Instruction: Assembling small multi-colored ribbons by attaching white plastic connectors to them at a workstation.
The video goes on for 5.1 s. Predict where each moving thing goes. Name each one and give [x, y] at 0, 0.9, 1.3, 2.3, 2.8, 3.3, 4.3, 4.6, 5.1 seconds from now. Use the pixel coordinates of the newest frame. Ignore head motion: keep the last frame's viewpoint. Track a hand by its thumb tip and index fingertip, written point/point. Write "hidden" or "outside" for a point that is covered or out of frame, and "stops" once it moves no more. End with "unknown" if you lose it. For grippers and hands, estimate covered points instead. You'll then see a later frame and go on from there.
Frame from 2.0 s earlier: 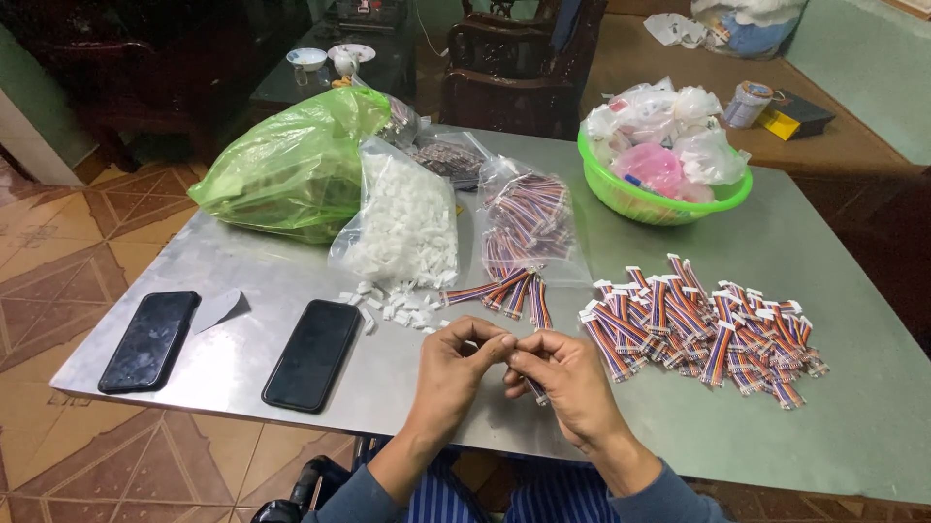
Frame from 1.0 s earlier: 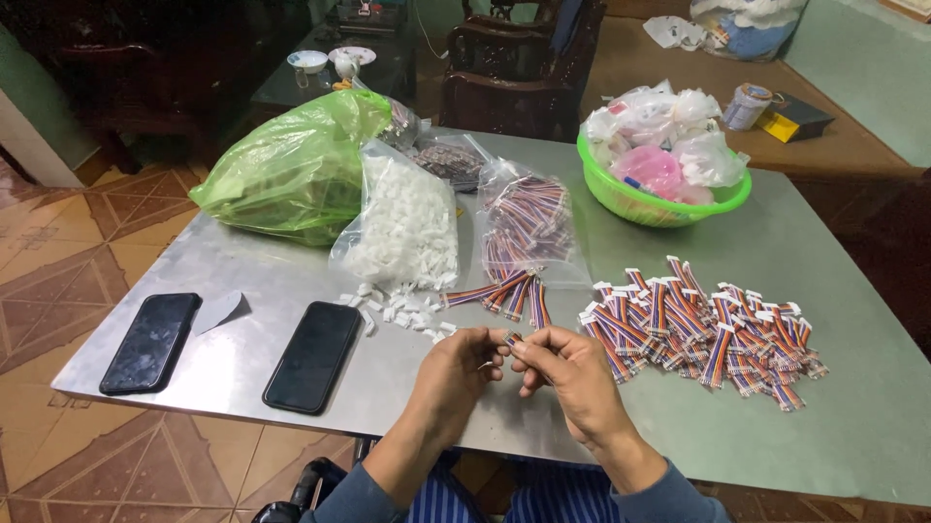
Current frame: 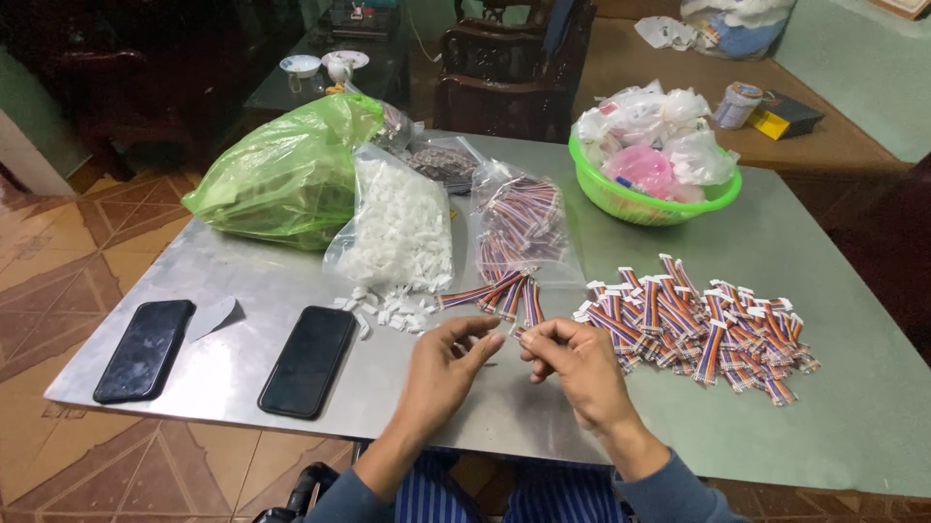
white plastic connector: [508, 330] [497, 331] [504, 335] [506, 338] [505, 337] [509, 341] [504, 344] stops
right hand: [523, 336]/[521, 350] [523, 342]/[517, 351] [516, 346]/[512, 357] [517, 344]/[514, 355] [519, 344]/[515, 353] [522, 344]/[523, 361] [517, 359]/[514, 358] [519, 352]/[515, 359] [513, 360]/[516, 364]

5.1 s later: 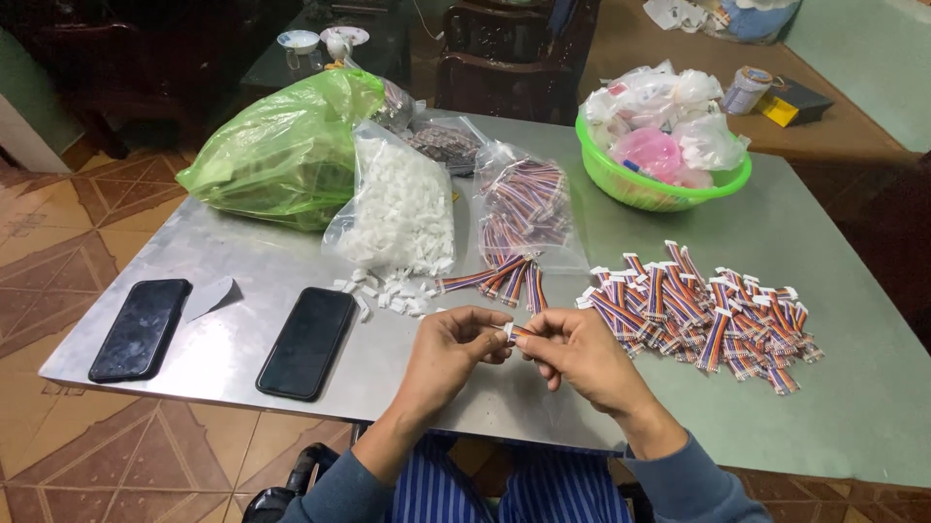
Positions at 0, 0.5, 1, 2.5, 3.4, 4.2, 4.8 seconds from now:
multi-colored ribbon cable: [529, 336] [526, 335] [516, 336] [514, 349] [631, 298] hidden hidden
white plastic connector: [509, 333] [505, 331] [498, 326] [505, 328] [612, 282] hidden hidden
left hand: [507, 337]/[508, 322] [502, 336]/[503, 320] [496, 316]/[498, 336] [499, 322]/[500, 348] [486, 320]/[493, 317] [494, 345]/[493, 343] [510, 340]/[491, 306]
right hand: [515, 344]/[518, 349] [512, 343]/[513, 343] [504, 336]/[507, 335] [502, 340]/[503, 353] [608, 294]/[624, 286] [521, 334]/[510, 322] [499, 334]/[500, 325]

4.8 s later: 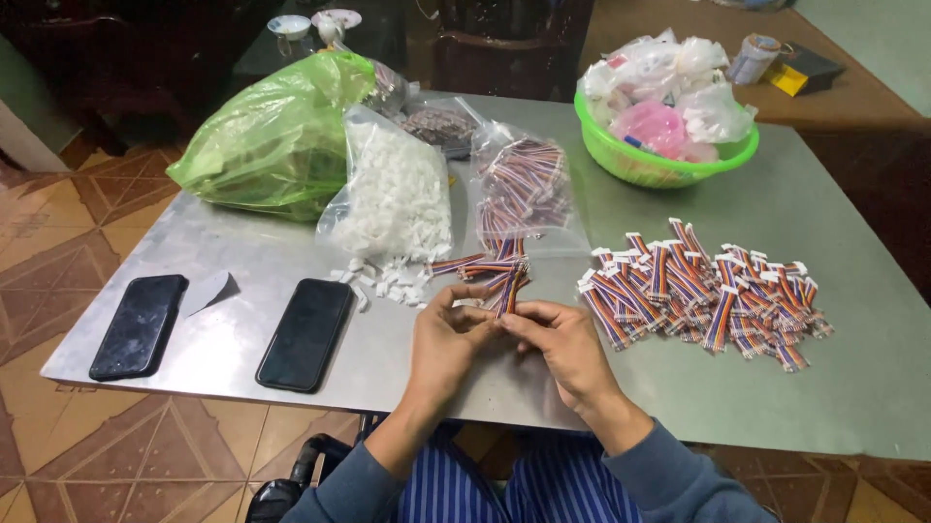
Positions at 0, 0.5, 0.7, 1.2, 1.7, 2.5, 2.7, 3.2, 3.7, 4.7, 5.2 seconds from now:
multi-colored ribbon cable: [508, 295] [518, 309] [525, 314] [530, 322] [519, 366] [524, 350] [527, 351] [512, 336] [534, 317] [530, 315] [523, 316]
left hand: [508, 326]/[488, 292] [520, 343]/[497, 293] [523, 351]/[503, 298] [533, 349]/[518, 308] [511, 324]/[504, 331] [502, 310]/[494, 327] [505, 316]/[497, 324] [500, 314]/[488, 331] [494, 308]/[494, 299] [485, 319]/[486, 303] [492, 307]/[500, 293]
right hand: [497, 320]/[498, 311] [507, 312]/[509, 315] [512, 309]/[515, 313] [514, 309]/[521, 317] [495, 343]/[507, 350] [500, 330]/[495, 336] [501, 332]/[508, 343] [501, 329]/[494, 333] [523, 320]/[522, 320] [520, 311]/[523, 327] [516, 318]/[514, 327]

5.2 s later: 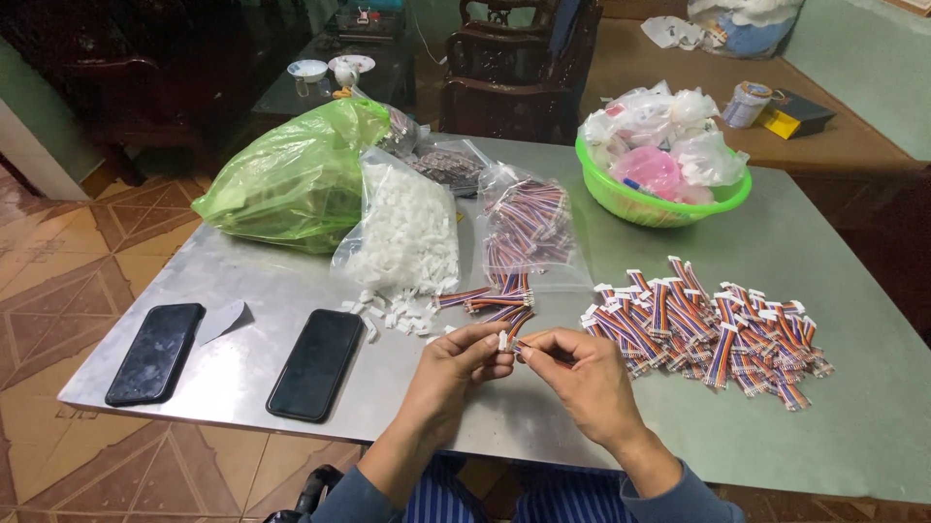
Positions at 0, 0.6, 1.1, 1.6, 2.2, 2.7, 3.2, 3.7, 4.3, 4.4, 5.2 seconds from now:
white plastic connector: [503, 340] [508, 344] [509, 346] [513, 352] [513, 351] [507, 347] [509, 348] [515, 359] [513, 360] [512, 356] [511, 350]
left hand: [499, 340]/[507, 326] [504, 341]/[511, 334] [504, 342]/[513, 335] [508, 348]/[517, 338] [509, 349]/[517, 339] [504, 346]/[511, 336] [506, 347]/[514, 336] [511, 360]/[518, 344] [508, 361]/[514, 342] stops
right hand: [523, 351]/[521, 361] [522, 354]/[518, 362] [522, 352]/[520, 365] [525, 358]/[525, 371] [526, 357]/[526, 370] [523, 354]/[521, 362] [525, 355]/[523, 367] [526, 363]/[529, 375] [520, 369]/[523, 374] [520, 372]/[524, 373] [526, 362]/[519, 369]

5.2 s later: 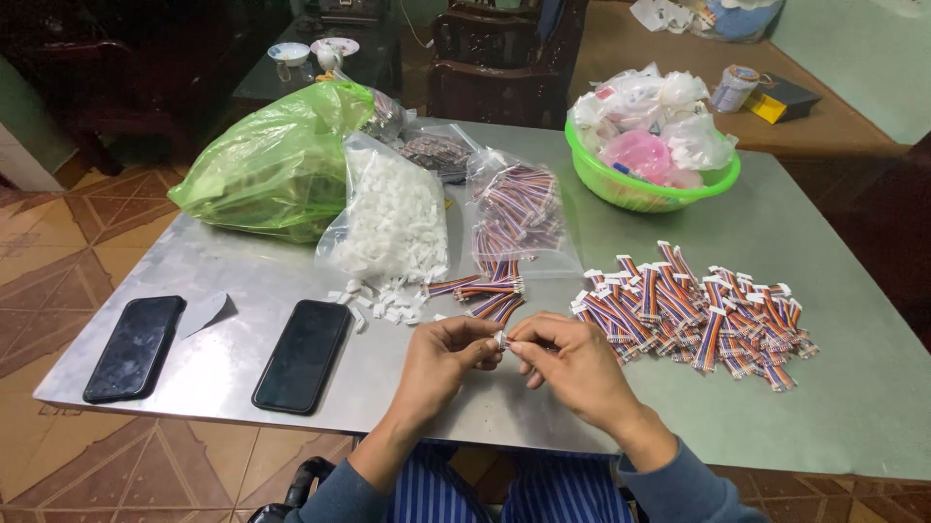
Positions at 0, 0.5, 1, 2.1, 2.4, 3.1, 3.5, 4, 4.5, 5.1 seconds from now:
right hand: [515, 349]/[508, 356] [512, 343]/[508, 345] [507, 336]/[505, 335] [515, 333]/[512, 332] [510, 330]/[509, 341] [505, 347]/[505, 354] [507, 346]/[504, 346] [501, 342]/[502, 341] [504, 338]/[503, 341] [498, 343]/[496, 345]

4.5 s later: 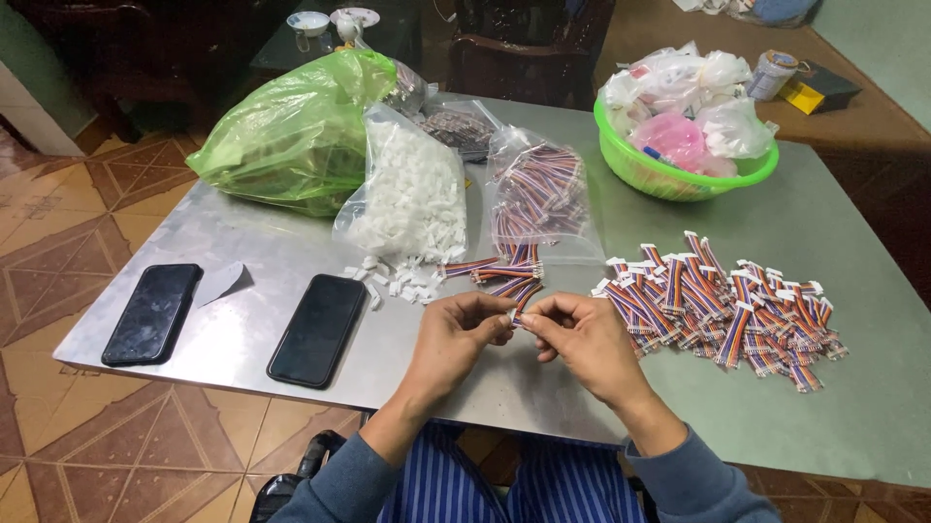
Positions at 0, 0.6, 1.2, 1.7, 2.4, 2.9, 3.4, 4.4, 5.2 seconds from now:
multi-colored ribbon cable: [529, 321] [527, 323] [530, 339] [526, 331] [525, 326] [523, 326] [608, 296] hidden hidden
white plastic connector: [512, 315] [510, 313] [510, 314] [517, 315] [512, 313] [508, 311] [589, 278] hidden hidden
left hand: [512, 320]/[513, 302] [507, 314]/[510, 301] [507, 303]/[511, 314] [514, 310]/[515, 330] [503, 301]/[509, 324] [503, 303]/[498, 333] [480, 309]/[490, 286] [500, 320]/[503, 302] [531, 344]/[511, 279]
right hand: [523, 322]/[522, 324] [516, 326]/[514, 328] [517, 318]/[513, 316] [521, 319]/[517, 332] [508, 326]/[509, 332] [511, 326]/[515, 347] [597, 290]/[599, 295] [551, 291]/[542, 291] [513, 328]/[516, 325]

